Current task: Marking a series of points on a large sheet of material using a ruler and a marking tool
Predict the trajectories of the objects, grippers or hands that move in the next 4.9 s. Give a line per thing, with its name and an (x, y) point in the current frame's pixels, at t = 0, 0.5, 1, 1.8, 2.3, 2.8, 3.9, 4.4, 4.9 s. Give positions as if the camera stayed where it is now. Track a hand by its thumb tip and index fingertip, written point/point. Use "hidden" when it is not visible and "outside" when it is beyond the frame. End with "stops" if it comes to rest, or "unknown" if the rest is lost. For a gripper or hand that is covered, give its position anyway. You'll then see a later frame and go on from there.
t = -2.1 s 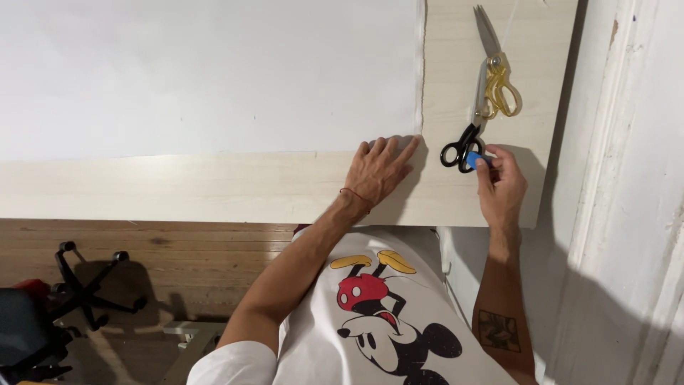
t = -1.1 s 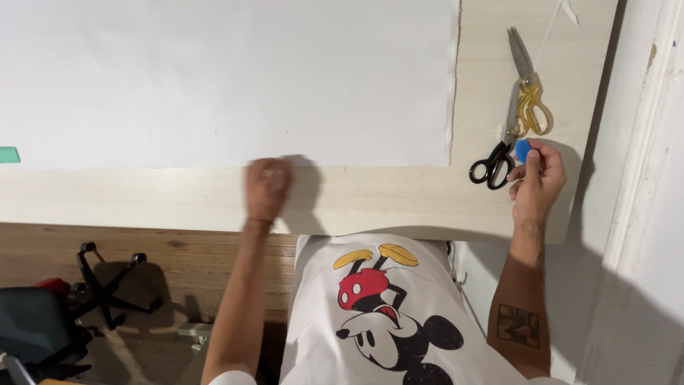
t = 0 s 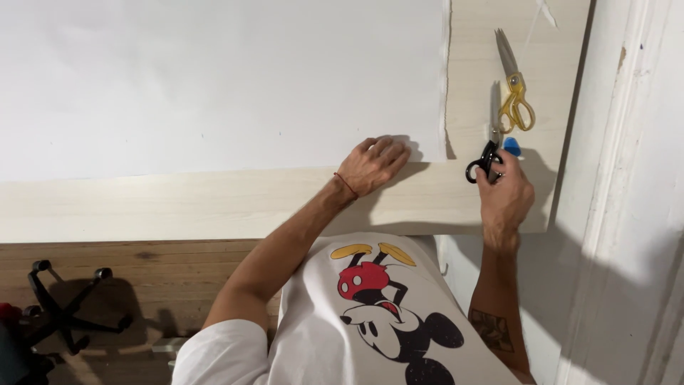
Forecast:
green straight ruler: outside outside outside outside outside outside outside outside (62, 173)
left hand: (401, 159)/(403, 154) (382, 166)/(379, 164) (384, 164)/(381, 163) (381, 157)/(378, 163) (394, 178)/(401, 166) (397, 187)/(397, 169) outside (112, 192)/(99, 173) (143, 183)/(110, 164)
right hand: (477, 171)/(497, 153) (480, 171)/(497, 154) (480, 170)/(498, 153) (479, 170)/(497, 153) (479, 168)/(497, 153) (475, 168)/(496, 152) (277, 161)/(283, 161) (226, 165)/(230, 161) (246, 167)/(250, 165)

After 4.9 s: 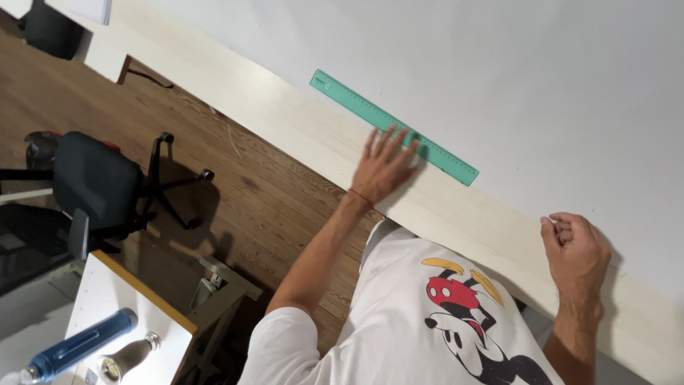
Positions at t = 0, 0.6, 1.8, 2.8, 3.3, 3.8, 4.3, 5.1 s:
green straight ruler: (394, 128) (452, 166) outside outside outside outside (648, 257) (553, 193)
left hand: (417, 166)/(418, 139) (442, 191)/(443, 163) (624, 303)/(653, 273) (634, 300)/(664, 271) (636, 298)/(667, 270) (639, 298)/(670, 270) (601, 279)/(616, 256) (652, 302)/outside
right hand: (547, 221)/(554, 221) (524, 237)/(532, 230) outside outside outside outside outside outside

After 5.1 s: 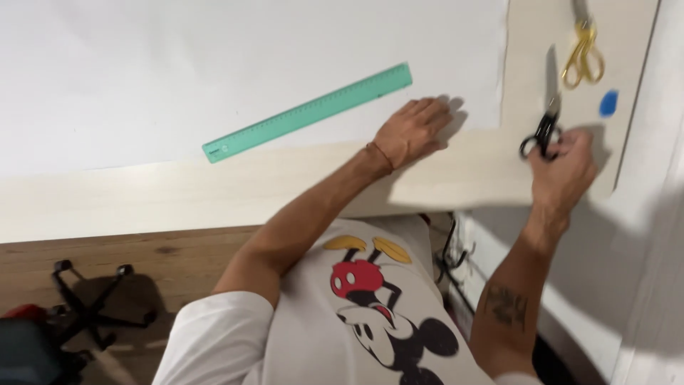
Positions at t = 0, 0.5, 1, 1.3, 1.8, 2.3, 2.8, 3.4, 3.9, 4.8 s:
blue tailor's chalk: (608, 104) (608, 104) (608, 104) (608, 104) (608, 104) (608, 104) (608, 104) (608, 104) (591, 110) (170, 224)
black-handled scissors: (549, 115) (549, 124) (553, 123) (547, 127) (549, 142) (542, 124) (531, 125) (522, 130) (522, 130) hidden
green straight ruler: (308, 112) (308, 112) (308, 112) (308, 112) (308, 112) (312, 116) (326, 137) (343, 163) (331, 180) (128, 268)
left hand: (443, 145)/(453, 111) (458, 124)/(459, 120) (464, 126)/(461, 125) (461, 124)/(458, 124) (430, 129)/(430, 128) (321, 124)/(314, 98) (336, 147)/(324, 128) (362, 172)/(348, 153) (351, 193)/(338, 166) (138, 278)/(123, 265)
right hand: (535, 150)/(561, 139) (539, 159)/(564, 136) (549, 156)/(562, 136) (540, 155)/(544, 142) (534, 160)/(530, 155) (534, 152)/(547, 132) (528, 159)/(547, 135) (592, 113)/(630, 80) (581, 108)/(601, 91) (173, 263)/(152, 234)

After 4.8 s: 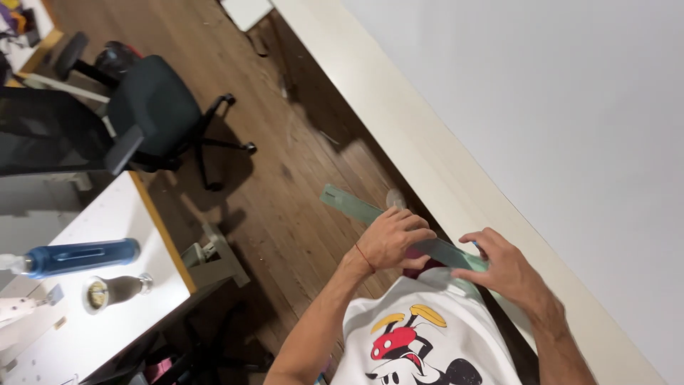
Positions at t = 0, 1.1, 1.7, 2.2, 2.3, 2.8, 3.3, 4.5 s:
blue tailor's chalk: (482, 255) (399, 32) (397, 11) outside outside outside outside outside
green straight ruler: (404, 229) (363, 1) (363, 11) outside outside (367, 3) stops
left hand: (431, 258)/(430, 238) outside outside outside stops
right hand: (451, 275)/(462, 243) (378, 37)/(393, 26) (378, 35)/(393, 22) outside outside outside outside outside

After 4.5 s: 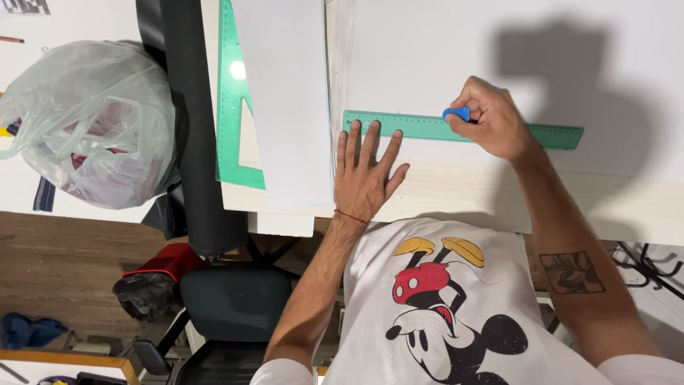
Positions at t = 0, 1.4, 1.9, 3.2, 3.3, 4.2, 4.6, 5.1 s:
blue tailor's chalk: (456, 114) (458, 109) (475, 94) (586, 160) (586, 159) (548, 117) stops
green straight ruler: (463, 129) (463, 129) (463, 129) (556, 136) (557, 136) (563, 138) stops
left hand: (410, 163)/(402, 132) (411, 161)/(402, 130) (412, 161)/(403, 130) (492, 186)/(493, 144) (492, 185)/(493, 144) (491, 184)/(493, 143) (491, 183)/(488, 142) (490, 183)/(487, 141)
right hand: (453, 118)/(455, 107) (449, 114)/(454, 103) (465, 94)/(471, 85) (582, 158)/(586, 154) (582, 157)/(586, 153) (544, 120)/(545, 108) (543, 115)/(556, 111) (540, 117)/(552, 113)

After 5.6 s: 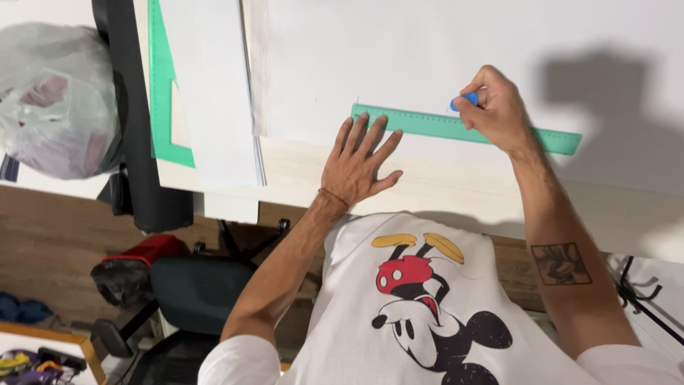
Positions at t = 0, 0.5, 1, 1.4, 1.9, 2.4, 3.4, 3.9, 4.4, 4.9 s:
blue tailor's chalk: (464, 103) (562, 114) (549, 126) (541, 125) (540, 124) (546, 118) (662, 193) outside outside outside
green straight ruler: (466, 128) (466, 128) (466, 128) (466, 128) (466, 128) (466, 128) (584, 161) (660, 157) (657, 155) (655, 152)
left hand: (404, 172)/(400, 130) (404, 178)/(401, 129) (421, 183)/(413, 133) (420, 183)/(411, 130) (420, 182)/(413, 129) (422, 182)/(411, 129) (500, 206)/(510, 161) (569, 204)/(577, 156) stops
right hand: (457, 102)/(469, 99) (557, 115)/(573, 111) (544, 128)/(556, 125) (536, 125)/(547, 122) (534, 124)/(547, 123) (538, 117)/(552, 116) (670, 193)/(668, 180) outside outside outside

